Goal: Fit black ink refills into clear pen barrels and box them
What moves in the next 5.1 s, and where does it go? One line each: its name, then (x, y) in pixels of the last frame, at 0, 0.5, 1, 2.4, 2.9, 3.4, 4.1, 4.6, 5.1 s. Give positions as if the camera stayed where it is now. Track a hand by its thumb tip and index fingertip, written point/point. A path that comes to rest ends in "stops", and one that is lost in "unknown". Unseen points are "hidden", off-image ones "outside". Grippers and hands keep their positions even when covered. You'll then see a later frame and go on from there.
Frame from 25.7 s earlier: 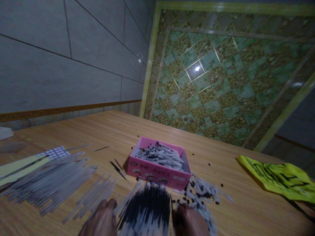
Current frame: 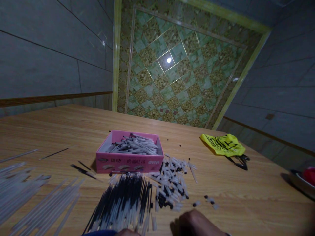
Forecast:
clear pen barrel: hidden hidden hidden (110, 197) (111, 198) (117, 198) stops

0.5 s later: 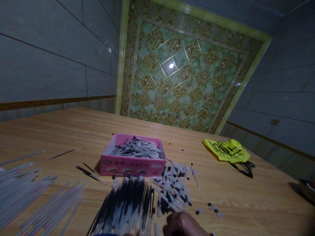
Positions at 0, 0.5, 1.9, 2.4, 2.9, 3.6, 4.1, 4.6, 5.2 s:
clear pen barrel: hidden hidden (115, 199) (115, 200) (121, 201) stops
right hand: outside (164, 204)/(161, 198) (154, 209)/(151, 207) unknown

